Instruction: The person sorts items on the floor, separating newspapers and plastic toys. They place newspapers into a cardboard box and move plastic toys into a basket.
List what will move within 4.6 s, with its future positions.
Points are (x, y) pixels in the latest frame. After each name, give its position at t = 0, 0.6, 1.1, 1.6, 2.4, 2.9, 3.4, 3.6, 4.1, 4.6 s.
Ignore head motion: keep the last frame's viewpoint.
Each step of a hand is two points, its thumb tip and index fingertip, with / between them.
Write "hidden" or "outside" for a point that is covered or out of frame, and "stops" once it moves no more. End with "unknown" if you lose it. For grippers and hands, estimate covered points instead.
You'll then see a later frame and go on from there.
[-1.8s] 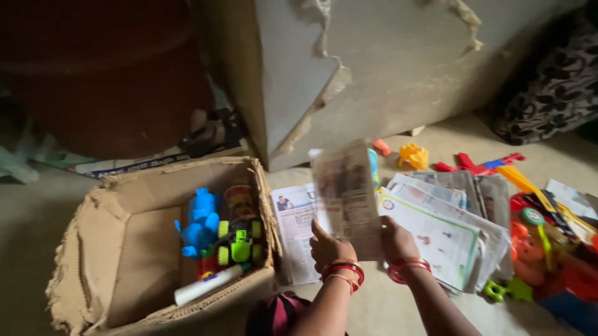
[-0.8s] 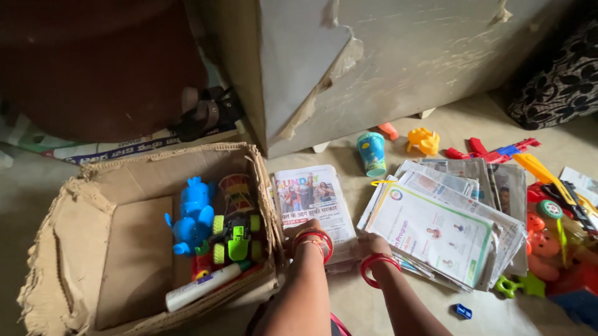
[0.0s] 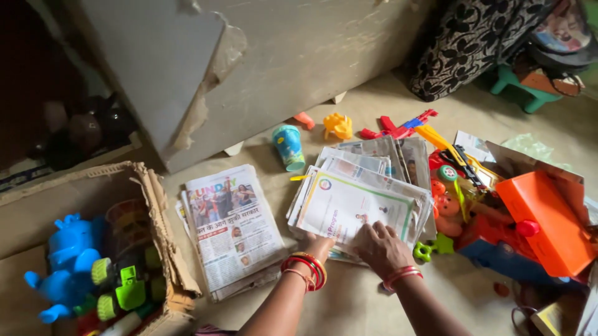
white orientation program leaflet: (357, 213) (374, 225) (362, 217) (386, 273) (278, 188) (239, 213) (237, 215) (233, 217) (229, 222) (234, 231)
folded newspaper with dog-eared corner: (411, 194) (411, 194) (411, 194) (411, 194) (411, 194) (411, 194) (411, 194) (411, 194) (411, 194) (389, 239)
left hand: (334, 239)/(321, 236) (343, 244)/(314, 230) (346, 234)/(334, 225) (342, 261)/(342, 256) (245, 210)/(243, 212) (220, 225)/(215, 228) (235, 242)/(228, 244) (231, 241)/(221, 240) (272, 228)/(256, 218) (363, 273)/(352, 262)
right hand: (357, 253)/(365, 226) (392, 259)/(389, 249) (389, 259)/(385, 236) (410, 301)/(409, 287) (322, 218)/(325, 212) (284, 235)/(276, 214) (276, 239)/(276, 222) (276, 240)/(277, 215) (303, 238)/(305, 224) (376, 272)/(385, 246)

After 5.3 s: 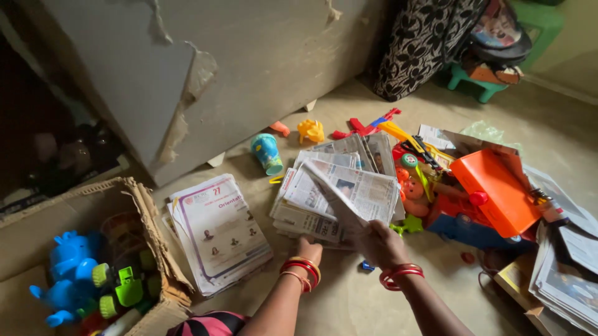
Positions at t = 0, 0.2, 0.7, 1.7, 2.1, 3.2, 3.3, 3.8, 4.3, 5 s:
folded newspaper with dog-eared corner: (338, 201) (341, 211) (352, 240) (239, 206) (223, 221) (210, 219) (209, 222) (214, 229) stops
yellow plastic toy with long flexible strip: (276, 180) (276, 180) (276, 180) (276, 180) (276, 180) (276, 180) (276, 180) (275, 182) (319, 188) (318, 191)
folded newspaper with large brown photo: (366, 191) (366, 191) (366, 191) (366, 191) (366, 191) (366, 191) (366, 191) (366, 191) (333, 203) (379, 207)
folded newspaper with red masthead and yellow panel: hidden hidden hidden (329, 223) (329, 223) (329, 223) (329, 223) (329, 223) (353, 244) (395, 249)
left hand: (320, 240)/(314, 239) (319, 236)/(324, 237) (313, 259)/(311, 255) (222, 224)/(195, 211) (219, 228)/(198, 227) (245, 220)/(227, 217) (247, 216)/(234, 209) (268, 191)/(272, 201) (323, 220)/(313, 225) (345, 242)/(336, 224)
right hand: (369, 233)/(368, 231) (375, 237)/(369, 236) (372, 270)/(375, 265) (282, 215)/(283, 211) (259, 225)/(261, 217) (256, 220)/(261, 211) (261, 204)/(270, 197) (282, 195)/(277, 190) (361, 184)/(356, 180) (416, 182)/(410, 172)

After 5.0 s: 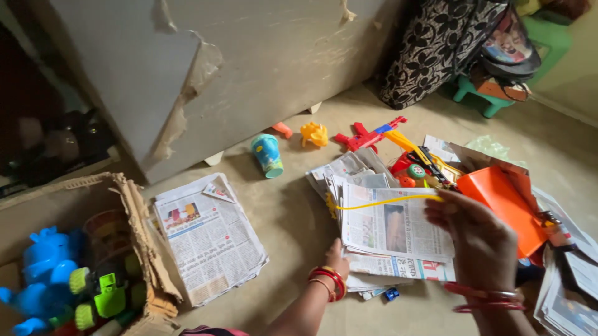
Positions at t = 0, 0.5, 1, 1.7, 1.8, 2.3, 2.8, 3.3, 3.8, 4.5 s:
yellow plastic toy with long flexible strip: (336, 206) (391, 193) (493, 154) (427, 192) (421, 198) (420, 309) (436, 292) (451, 274) (473, 265) (546, 289)
folded newspaper with large brown photo: (396, 226) (424, 227) (551, 317) stops
folded newspaper with red masthead and yellow panel: (402, 267) (415, 272) (438, 315) stops
left hand: (348, 255)/(339, 236) (382, 228)/(356, 186) (444, 167)/(433, 165) (437, 180)/(426, 194) (434, 187)/(421, 195) (446, 299)/(428, 296) (423, 255)/(420, 264) (419, 239)/(427, 242) (434, 237)/(430, 236) (546, 309)/(519, 285)
right hand: (449, 207)/(441, 195) outside outside (517, 276)/(509, 277) (520, 278)/(512, 278) (516, 308)/(532, 272) (482, 289)/(491, 261) (511, 313)/(519, 274) (548, 308)/(552, 274) (568, 305)/(564, 287)

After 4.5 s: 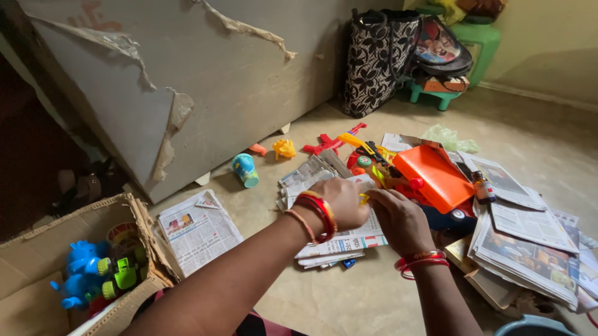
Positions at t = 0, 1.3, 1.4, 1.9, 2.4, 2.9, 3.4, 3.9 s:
yellow plastic toy with long flexible strip: (363, 198) (328, 202) (327, 207) (331, 232) (329, 223) (319, 208) (321, 202) (333, 197)
left hand: (360, 209)/(354, 201) (321, 196)/(322, 202) (322, 203)/(321, 207) (330, 224)/(322, 225) (324, 216)/(323, 217) (313, 201)/(312, 202) (315, 196)/(316, 200) (327, 193)/(326, 196)
right hand: (372, 203)/(370, 194) (373, 210)/(368, 198) (378, 203)/(376, 192) (372, 200)/(371, 195) (353, 209)/(353, 212) (343, 222)/(335, 206) (342, 218)/(339, 192) (364, 195)/(362, 187)

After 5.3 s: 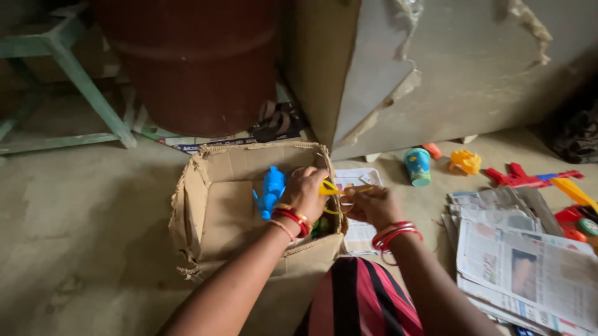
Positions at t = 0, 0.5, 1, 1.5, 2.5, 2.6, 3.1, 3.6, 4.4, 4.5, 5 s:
yellow plastic toy with long flexible strip: (331, 190) (297, 214) (306, 232) (305, 231) (304, 230) (307, 228) (307, 221) (311, 230) stops
folded newspaper with large brown photo: (526, 271) (526, 271) (526, 271) (526, 271) (526, 271) (526, 271) (526, 271) (526, 271) (519, 277) (511, 277) (512, 293)
left hand: (324, 194)/(328, 175) (298, 222)/(291, 207) (291, 230)/(296, 226) (294, 237)/(295, 224) (300, 221)/(295, 222) (305, 227)/(301, 222) (310, 223)/(297, 204) (409, 220)/(403, 209) (496, 300)/(499, 273) (494, 303)/(498, 273) (508, 283)/(500, 254)
right hand: (351, 191)/(347, 193) (319, 212)/(315, 208) (318, 227)/(316, 228) (317, 233)/(322, 233) (318, 228)/(316, 221) (318, 229)/(315, 224) (316, 222)/(318, 220) (415, 217)/(408, 210) outside (594, 331)/(581, 330) (547, 313)/(545, 325)

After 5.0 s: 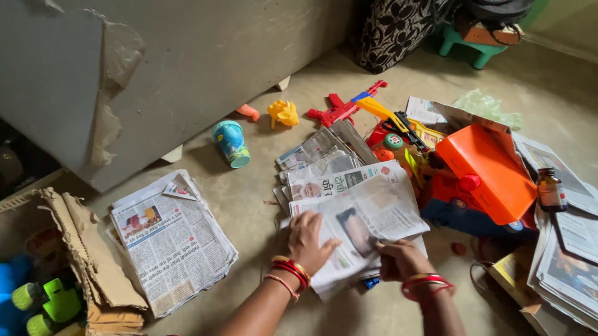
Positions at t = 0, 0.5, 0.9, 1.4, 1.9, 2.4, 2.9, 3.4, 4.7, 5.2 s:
folded newspaper with large brown photo: (359, 228) (360, 236) (355, 242) (340, 231) (249, 187) (166, 224) (165, 227) (160, 234) stops
folded newspaper with red masthead and yellow panel: (310, 207) (310, 207) (310, 207) (310, 207) (310, 207) (310, 207) (310, 207) (353, 235) (323, 229) (236, 190)
left hand: (338, 241)/(322, 213) (312, 248)/(298, 220) (312, 260)/(299, 242) (311, 247)/(294, 234) (232, 202)/(223, 212) (184, 230)/(184, 243) (186, 224)/(154, 235) (245, 224)/(240, 227) (288, 244)/(287, 236) (214, 209)/(216, 213)
right hand: (381, 241)/(383, 252) (375, 257)/(389, 264) (370, 271)/(383, 282) (380, 259)/(376, 256) (293, 198)/(294, 190) (225, 216)/(227, 212) (236, 238)/(236, 219) (291, 261)/(304, 241) (350, 259)/(365, 242) (272, 198)/(274, 189)

